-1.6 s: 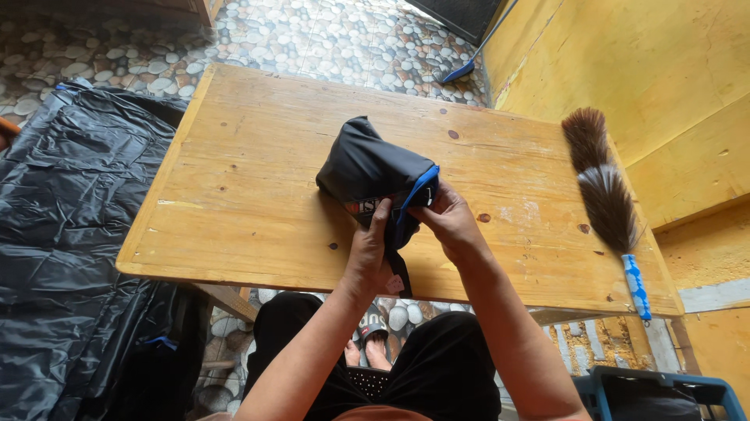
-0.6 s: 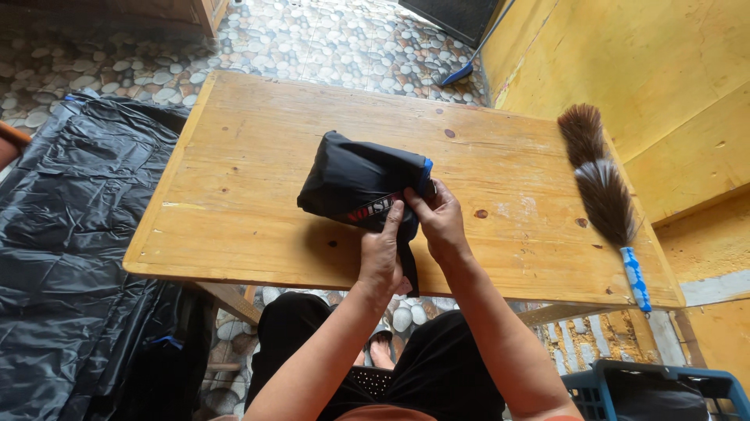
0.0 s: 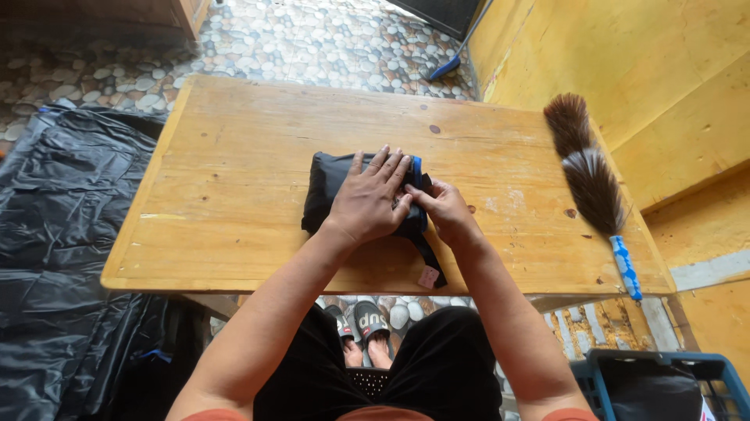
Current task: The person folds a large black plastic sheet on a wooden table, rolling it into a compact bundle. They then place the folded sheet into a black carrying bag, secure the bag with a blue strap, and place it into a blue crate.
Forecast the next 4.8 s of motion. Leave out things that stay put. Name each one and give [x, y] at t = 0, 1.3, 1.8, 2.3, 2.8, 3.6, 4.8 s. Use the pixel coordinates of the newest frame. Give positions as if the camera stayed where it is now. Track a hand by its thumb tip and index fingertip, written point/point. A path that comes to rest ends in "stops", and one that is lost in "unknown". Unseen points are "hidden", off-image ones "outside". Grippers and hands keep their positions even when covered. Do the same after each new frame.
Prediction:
left hand: [411, 197]/[409, 160] [413, 213]/[412, 174] [413, 212]/[417, 152] [415, 209]/[415, 143] [419, 164]/[407, 164] [416, 162]/[417, 158] [415, 167]/[412, 166]
right hand: [399, 185]/[403, 183] [410, 193]/[419, 187] [414, 185]/[413, 180] [406, 186]/[408, 179] [410, 182]/[413, 175] [410, 185]/[414, 178] [430, 162]/[424, 156]

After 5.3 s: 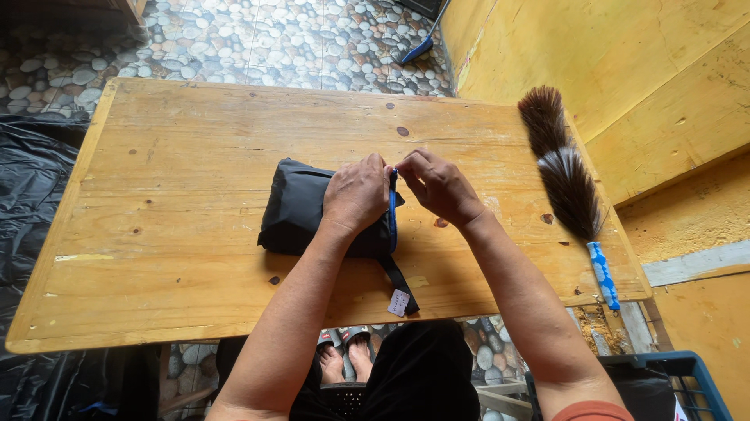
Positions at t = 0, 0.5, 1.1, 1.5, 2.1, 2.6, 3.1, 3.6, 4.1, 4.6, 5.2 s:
black zippered pouch with blue trim: [329, 209] [330, 209] [329, 209] [329, 210] [323, 196] [318, 189] [317, 193] [317, 195] [323, 208] [318, 201] [318, 202]
left hand: [388, 168]/[379, 175] [387, 165]/[377, 175] [386, 166]/[376, 173] [386, 171]/[377, 170] [392, 182]/[382, 163] [385, 161]/[375, 155] [381, 157]/[373, 160] [374, 151]/[367, 153] [384, 169]/[376, 158] [385, 162]/[375, 156] [380, 158]/[373, 156]
right hand: [404, 170]/[405, 173] [408, 186]/[407, 187] [393, 199]/[399, 174] [388, 198]/[392, 172] [379, 198]/[385, 186] [387, 177]/[384, 177] [390, 173]/[387, 170] [378, 188]/[382, 178] [372, 186]/[379, 184] [389, 186]/[383, 180] [381, 186]/[381, 191]

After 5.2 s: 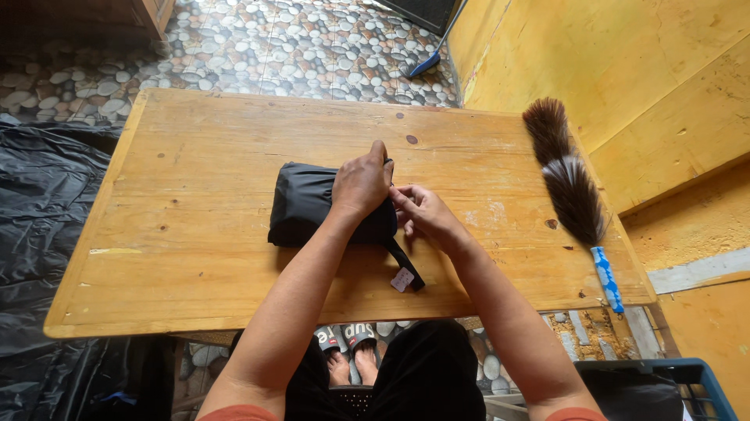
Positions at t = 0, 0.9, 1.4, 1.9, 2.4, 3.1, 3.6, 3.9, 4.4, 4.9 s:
black zippered pouch with blue trim: [332, 205] [341, 206] [340, 207] [341, 208] [348, 200] [344, 187] [345, 190] [344, 190] [344, 188] [356, 190]
left hand: [392, 164]/[384, 162] [394, 193]/[381, 169] [399, 196]/[386, 181] [397, 195]/[388, 179] [405, 185]/[395, 168] [410, 156]/[399, 157] [405, 155]/[393, 158] [404, 155]/[393, 158] [400, 149]/[388, 152] [416, 152]/[411, 147]
right hand: [392, 190]/[391, 195] [384, 199]/[385, 194] [388, 200]/[389, 194] [401, 191]/[398, 188] [409, 186]/[407, 186] [408, 177]/[410, 179] [406, 178]/[401, 179] [408, 186]/[402, 188] [408, 205]/[403, 207] [400, 201]/[406, 176]

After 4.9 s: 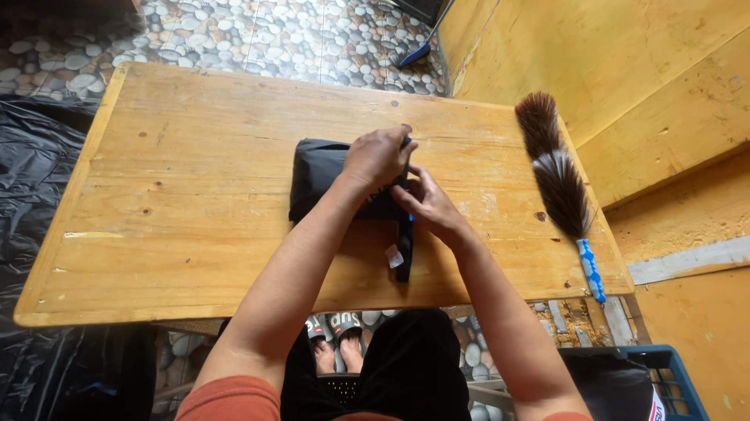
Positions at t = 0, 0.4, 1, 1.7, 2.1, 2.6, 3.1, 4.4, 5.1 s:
black zippered pouch with blue trim: [350, 180] [352, 174] [361, 171] [360, 172] [357, 174] [359, 161] [361, 168] [361, 175] [355, 175]
feather duster with blue handle: [561, 195] [561, 195] [561, 195] [561, 195] [561, 195] [561, 195] [561, 195] [561, 197] [434, 194]
left hand: [413, 143]/[407, 138] [339, 144]/[310, 148] [354, 156]/[340, 161] [338, 139]/[326, 146] [333, 138]/[324, 152] [326, 136]/[314, 153] [344, 160]/[309, 167] [338, 172]/[310, 140] [311, 161]/[307, 149]
right hand: [396, 192]/[402, 167] [389, 182]/[392, 165] [377, 165]/[389, 173] [385, 148]/[389, 172] [389, 144]/[391, 171] [387, 147]/[395, 174] [395, 147]/[412, 165] [560, 233]/[577, 225] [480, 234]/[472, 213]

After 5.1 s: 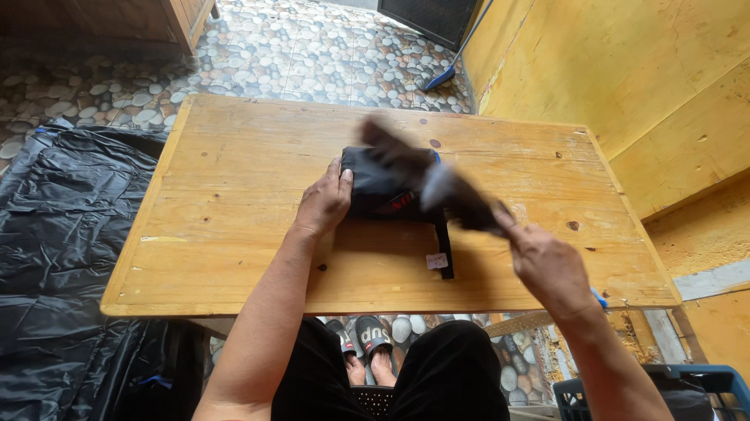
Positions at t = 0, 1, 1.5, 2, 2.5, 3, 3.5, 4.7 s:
black zippered pouch with blue trim: [387, 186] [391, 183] [404, 185] [394, 199] [400, 194] [403, 191] [405, 192] [395, 176]
feather duster with blue handle: [463, 201] [492, 204] [496, 205] [443, 217] [467, 212] [483, 208] [475, 207] [543, 189]
left hand: [347, 173]/[342, 163] [389, 174]/[358, 176] [355, 194]/[368, 179] [375, 211]/[361, 189] [374, 206]/[362, 188] [373, 205]/[363, 189] [372, 205]/[363, 188] [363, 172]/[352, 168]
right hand: [510, 238]/[501, 218] [532, 255]/[527, 242] [526, 258]/[515, 254] [502, 275]/[486, 233] [519, 271]/[506, 235] [522, 271]/[513, 234] [520, 264]/[510, 231] [422, 186]/[426, 176]

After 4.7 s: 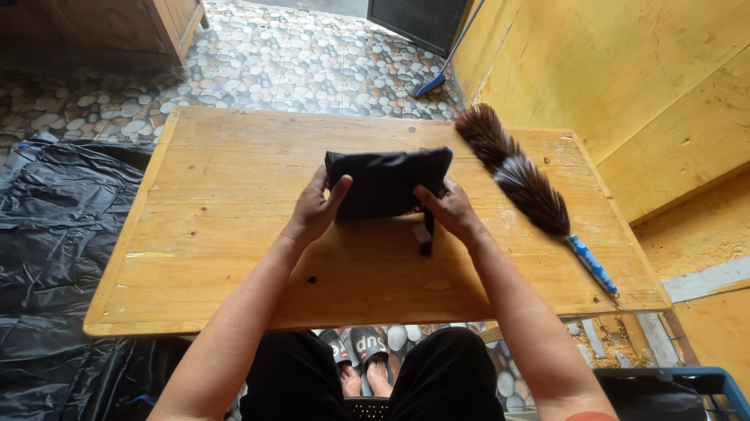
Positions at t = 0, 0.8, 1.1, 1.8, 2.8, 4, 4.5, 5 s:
black zippered pouch with blue trim: [387, 184] [383, 187] [383, 191] [386, 192] [390, 184] [397, 197] [456, 219] [585, 304]
left hand: [354, 181]/[344, 176] [368, 176]/[352, 178] [380, 190]/[360, 189] [381, 187]/[361, 183] [380, 183]/[359, 183] [371, 187]/[365, 184] [431, 208]/[422, 204] [558, 304]/[545, 293]
right hand: [414, 193]/[419, 183] [410, 174]/[415, 192] [402, 179]/[408, 193] [420, 165]/[414, 191] [416, 169]/[416, 180] [422, 185]/[430, 189] [485, 207]/[491, 215] [623, 304]/[624, 310]

